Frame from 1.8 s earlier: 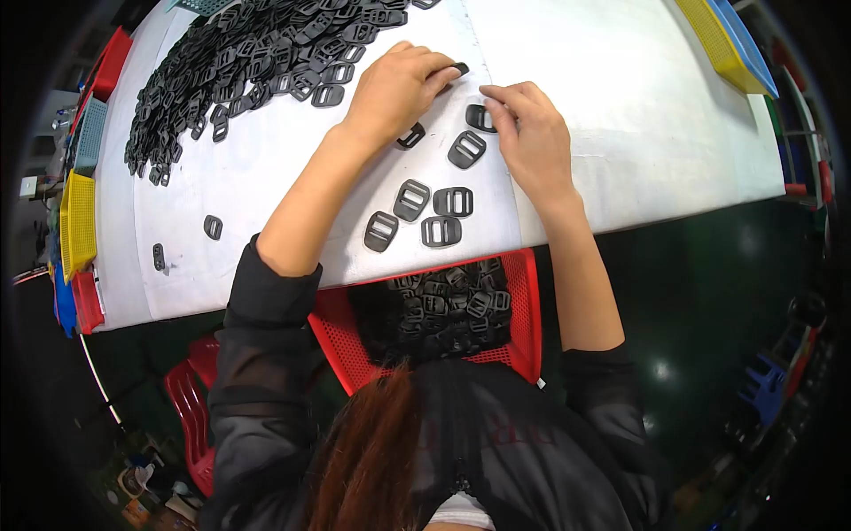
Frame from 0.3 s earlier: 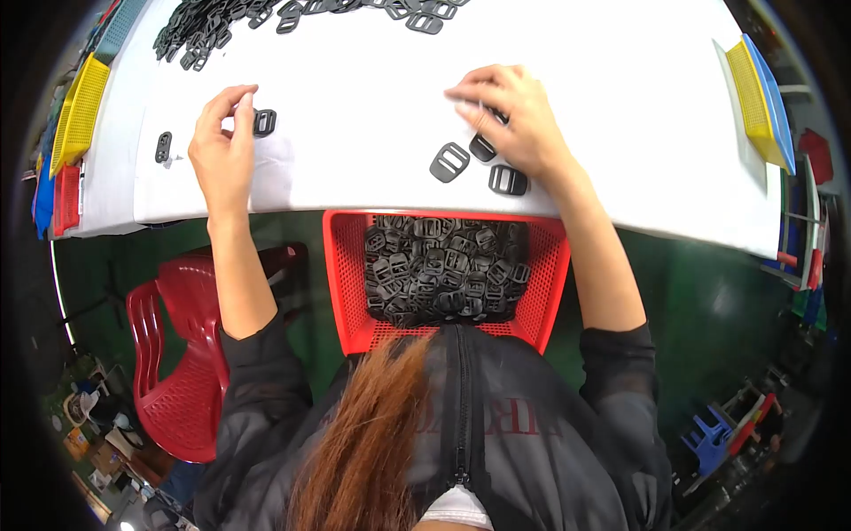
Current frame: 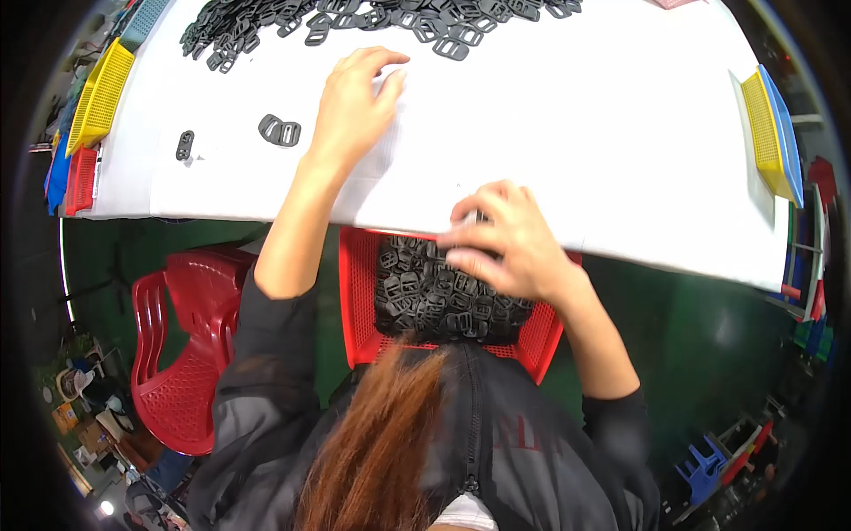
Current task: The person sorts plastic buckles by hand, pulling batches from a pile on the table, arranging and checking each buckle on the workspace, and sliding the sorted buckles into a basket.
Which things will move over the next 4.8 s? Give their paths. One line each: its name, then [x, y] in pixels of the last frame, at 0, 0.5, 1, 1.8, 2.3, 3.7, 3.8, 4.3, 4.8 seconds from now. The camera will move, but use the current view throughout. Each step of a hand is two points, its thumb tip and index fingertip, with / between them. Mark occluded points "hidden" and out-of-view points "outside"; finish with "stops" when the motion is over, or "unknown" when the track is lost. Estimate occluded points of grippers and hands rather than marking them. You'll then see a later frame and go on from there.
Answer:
black plastic buckle: hidden hidden [494, 111] [494, 111] [494, 111] [501, 101] [499, 94] [493, 106] hidden
black plastic buckle: hidden hidden hidden [536, 149] hidden [537, 151] [536, 150] [556, 136] [556, 136]
left hand: [398, 70]/[401, 55] [496, 51]/[489, 25] [480, 184]/[499, 131] [445, 164]/[447, 152] [475, 137]/[482, 114] [504, 109]/[488, 87] [495, 106]/[490, 86] [545, 197]/[551, 176] [515, 119]/[520, 107]
right hand: [453, 261]/[451, 244] [490, 265]/[487, 254] [544, 191]/[552, 161] [516, 175]/[525, 157] [510, 176]/[520, 153] [533, 161]/[555, 146] [530, 160]/[549, 148] [578, 170]/[584, 147] [573, 184]/[576, 161]

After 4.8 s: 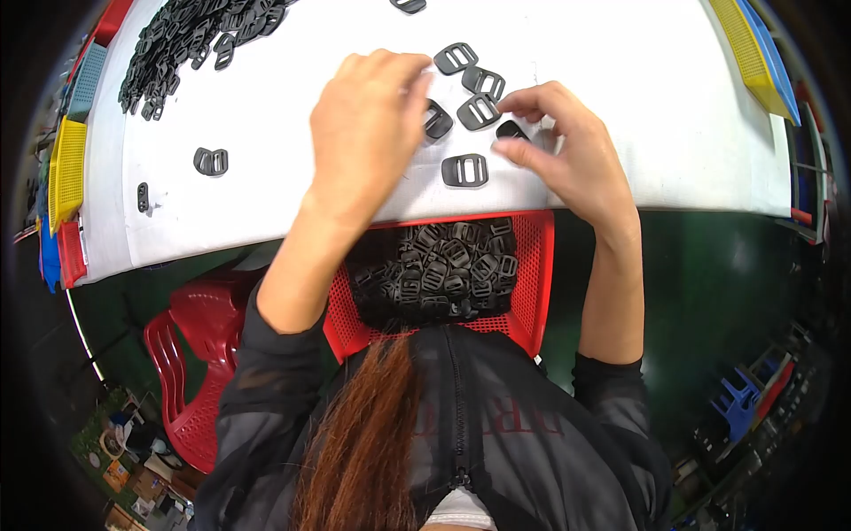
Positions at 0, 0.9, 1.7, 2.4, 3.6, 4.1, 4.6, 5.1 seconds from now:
black plastic buckle: hidden hidden hidden [350, 124] [345, 149] [342, 150] [342, 150] [349, 150]
black plastic buckle: hidden hidden hidden hidden hidden [522, 147] [502, 168] [502, 168]
left hand: [419, 79]/[423, 63] [394, 114]/[399, 92] [423, 22]/outside [350, 154]/[337, 110] [331, 140]/[334, 121] [468, 148]/[475, 115] [449, 139]/[455, 114] [345, 136]/[350, 114]
right hand: [513, 134]/[511, 105] [450, 124]/[439, 95] outside [464, 122]/[464, 97] [452, 155]/[442, 138] [517, 175]/[522, 152] [515, 133]/[522, 110] [523, 156]/[523, 137]

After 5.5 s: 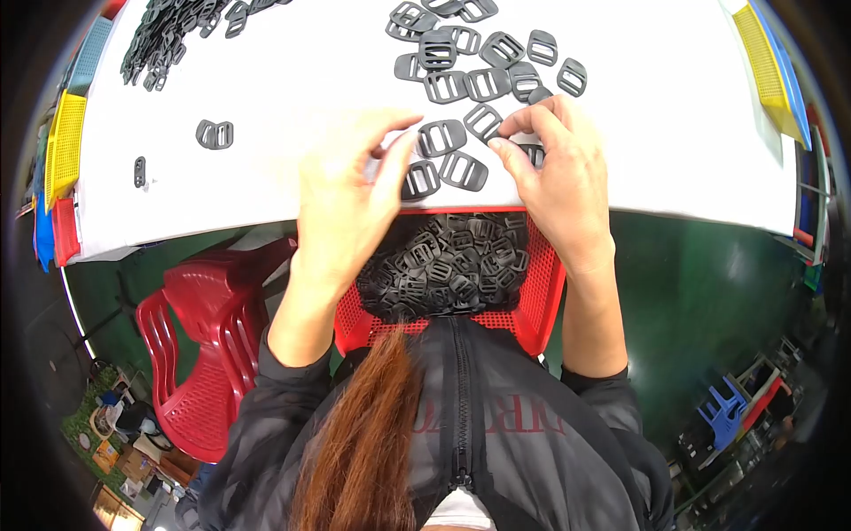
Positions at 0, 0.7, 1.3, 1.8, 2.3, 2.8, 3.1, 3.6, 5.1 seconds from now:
black plastic buckle: [539, 98] [481, 117] [443, 128] [454, 156] [448, 160] hidden hidden hidden [394, 167]
left hand: [409, 138]/[414, 113] [446, 126]/[455, 94] [407, 93]/[439, 111] [432, 134]/[439, 137] [434, 139]/[446, 148] [441, 152]/[447, 155] [441, 168]/[435, 166] [450, 200]/[452, 189] [396, 162]/[408, 146]
right hand: [490, 149]/[512, 125] [492, 131]/[503, 121] [452, 141]/[456, 131] [454, 117]/[449, 146] [526, 80]/[474, 128] [573, 74]/[437, 16] [545, 79]/outside [486, 29]/outside [416, 134]/[419, 172]

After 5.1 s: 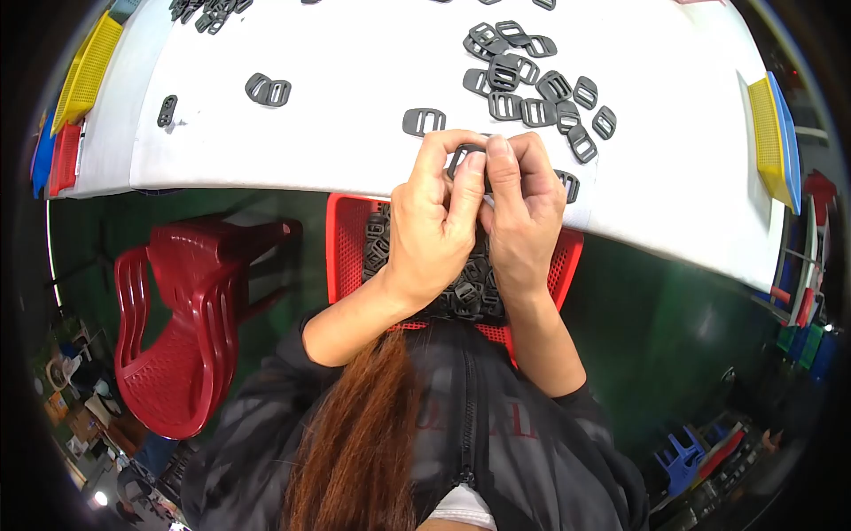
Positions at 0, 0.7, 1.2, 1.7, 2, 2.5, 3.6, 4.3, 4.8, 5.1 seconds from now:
black plastic buckle: [464, 162] [464, 155] [234, 103] stops
black plastic buckle: [581, 143] [581, 143] [581, 143] [584, 146] [578, 161] hidden hidden hidden hidden hidden
black plastic buckle: hidden hidden hidden hidden hidden hidden hidden [525, 98] [476, 108] [469, 120]
left hand: [471, 157]/[479, 147] [431, 129]/[449, 125] [208, 83]/[211, 75] [349, 88]/[359, 71] [392, 104]/[407, 89] [477, 183]/[491, 170] [472, 94]/[482, 80] [522, 119]/[540, 71] [462, 109]/[465, 85] [457, 60]/[479, 49]
right hand: [494, 138]/[485, 171] [535, 123]/[485, 149] [590, 192]/[590, 181] [587, 162]/[593, 148] [613, 169]/[604, 155] [539, 201]/[533, 187] [557, 132]/[574, 115] [557, 128]/[573, 90] [552, 114]/[558, 83] [558, 97]/[533, 70]

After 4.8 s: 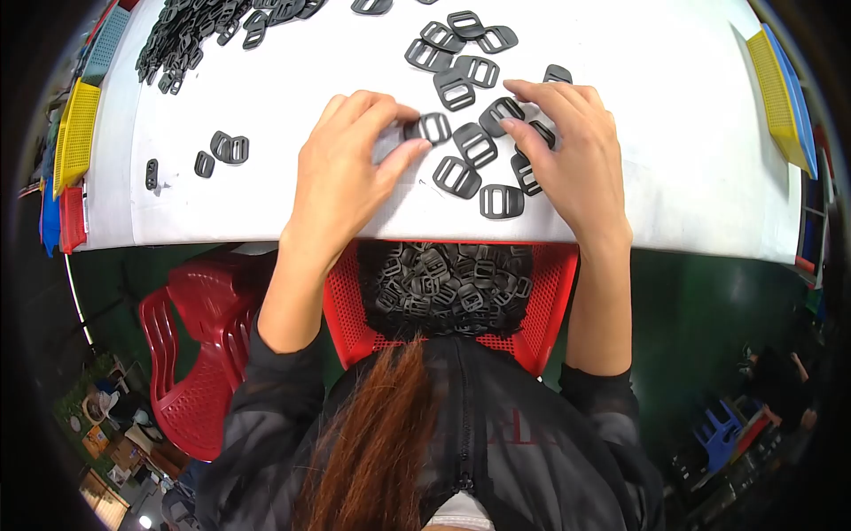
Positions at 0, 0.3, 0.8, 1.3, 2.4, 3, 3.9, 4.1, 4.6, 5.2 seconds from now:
black plastic buckle: [456, 177] [456, 177] [456, 177] [456, 177] [456, 177] [456, 194] hidden hidden hidden hidden
bunch of black buckles: hidden hidden hidden hidden hidden hidden hidden hidden [429, 65] [497, 86]
left hand: [411, 136]/[408, 108] [397, 81]/[418, 62] [435, 41]/[431, 22] [379, 27]/[377, 11] [372, 110]/[381, 87] [454, 155]/[467, 102] [367, 8]/outside [390, 11]/outside [419, 108]/[396, 35] [427, 167]/[438, 136]
right hand: [516, 119]/[515, 82] [522, 96]/[487, 71] [468, 21]/[465, 10] [526, 55]/[522, 33] [587, 133]/[581, 112] [485, 147]/[497, 94] outside outside [445, 58]/[433, 34] [486, 185]/[487, 152]

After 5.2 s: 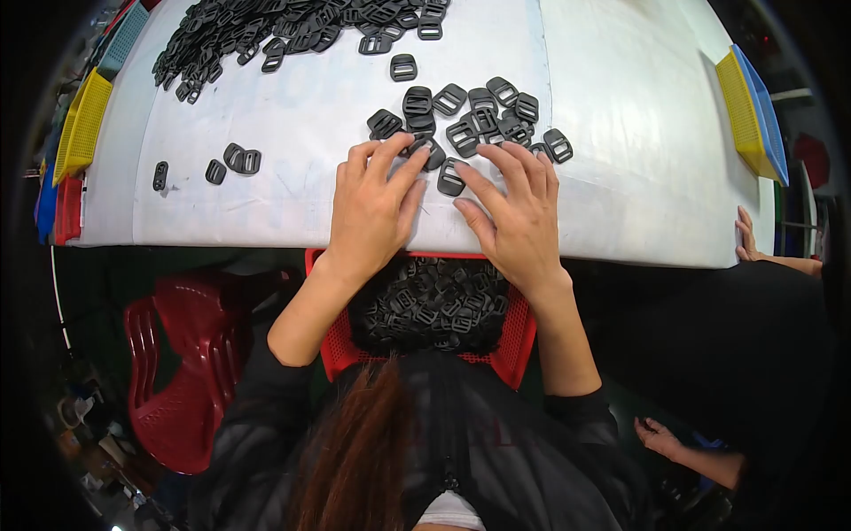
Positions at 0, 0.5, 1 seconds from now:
red plastic basket: [428, 312] [428, 312] [464, 312]
left hand: [415, 187]/[426, 160] [316, 188]/[309, 148] [383, 245]/[380, 218]
right hand: [464, 203]/[465, 174] [532, 215]/[550, 191] [496, 314]/[520, 270]

